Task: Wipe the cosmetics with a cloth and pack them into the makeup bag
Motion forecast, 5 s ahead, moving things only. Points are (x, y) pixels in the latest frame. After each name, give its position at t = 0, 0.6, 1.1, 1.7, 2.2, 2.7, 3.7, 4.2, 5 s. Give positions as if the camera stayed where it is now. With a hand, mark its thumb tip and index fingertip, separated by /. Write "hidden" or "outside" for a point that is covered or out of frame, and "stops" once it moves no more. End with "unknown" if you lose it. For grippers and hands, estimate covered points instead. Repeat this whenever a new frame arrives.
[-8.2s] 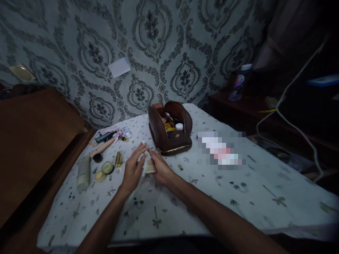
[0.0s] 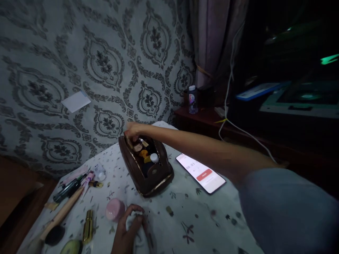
white wiping cloth: (133, 222) (135, 224) (123, 248) (62, 253) (56, 192) (60, 208) outside outside outside
dark green bottle: (68, 190) (68, 190) (68, 190) (68, 190) (68, 190) (75, 197) (102, 225) outside (101, 252)
left hand: (141, 211)/(142, 214) (141, 209)/(140, 210) (127, 218)/(128, 227) (63, 224)/(67, 232) (60, 189)/(59, 185) unknown

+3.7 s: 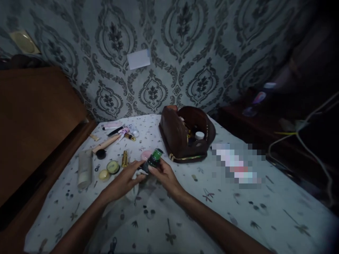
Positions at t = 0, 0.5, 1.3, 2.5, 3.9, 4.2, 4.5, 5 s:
white wiping cloth: (136, 183) (150, 177) (144, 175) (150, 172) (154, 175) (146, 176) (146, 177) (161, 181)
dark green bottle: (153, 160) (154, 176) (153, 174) (159, 165) (172, 174) (167, 178) (167, 178) (175, 176)
left hand: (143, 173)/(147, 161) (161, 160)/(168, 156) (147, 163)/(155, 157) (157, 176)/(153, 160) (161, 178)/(160, 166) (147, 169)/(148, 164) (147, 170)/(145, 163) (168, 185)/(164, 170)
right hand: (148, 166)/(147, 157) (145, 183)/(145, 176) (149, 181)/(143, 168) (157, 165)/(160, 161) (172, 177)/(165, 168) (175, 185)/(170, 175) (176, 183)/(170, 176) (177, 177)/(176, 177)

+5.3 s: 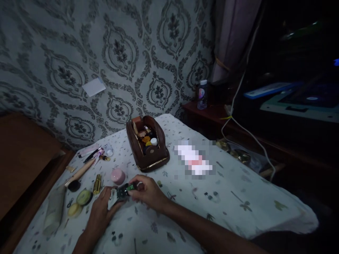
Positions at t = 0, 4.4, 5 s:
dark green bottle: (125, 191) (130, 208) (126, 209)
right hand: (130, 193)/(129, 187) (134, 215)/(133, 205) (134, 217)/(134, 208)

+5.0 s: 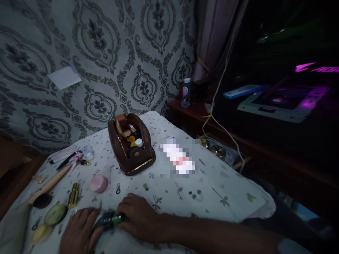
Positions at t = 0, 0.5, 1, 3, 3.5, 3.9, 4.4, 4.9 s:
white wiping cloth: hidden hidden hidden hidden hidden (110, 127) (111, 142) (112, 143)
dark green bottle: (108, 221) (102, 223) (95, 220) (87, 194) (104, 130) (125, 110) (122, 125) (121, 126)
left hand: (103, 225)/(101, 213) (82, 217)/(90, 212) (74, 209)/(79, 213) (89, 207)/(95, 189) unknown
right hand: (117, 230)/(117, 218) (116, 228)/(119, 221) (108, 222)/(112, 214) (97, 190)/(93, 186) (124, 128)/(119, 125) (136, 104)/(132, 103) (123, 119)/(122, 118) (119, 129)/(120, 129)

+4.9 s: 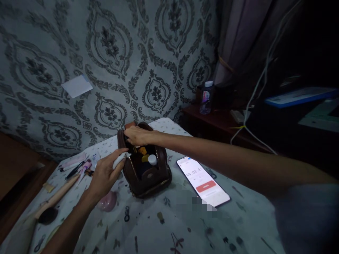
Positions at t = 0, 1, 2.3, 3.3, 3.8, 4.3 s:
white wiping cloth: (120, 160) (99, 186) hidden outside outside outside
slim black cosmetic tube: (75, 170) (75, 170) (70, 170) outside outside outside
left hand: (125, 158)/(128, 151) (100, 183)/(107, 172) (74, 174)/(73, 171) outside/(84, 249) (91, 246)/(96, 245) (83, 229)/(88, 231)
right hand: (128, 141)/(129, 141) (134, 123)/(136, 129) (84, 237)/(85, 247) outside/(85, 253) outside outside

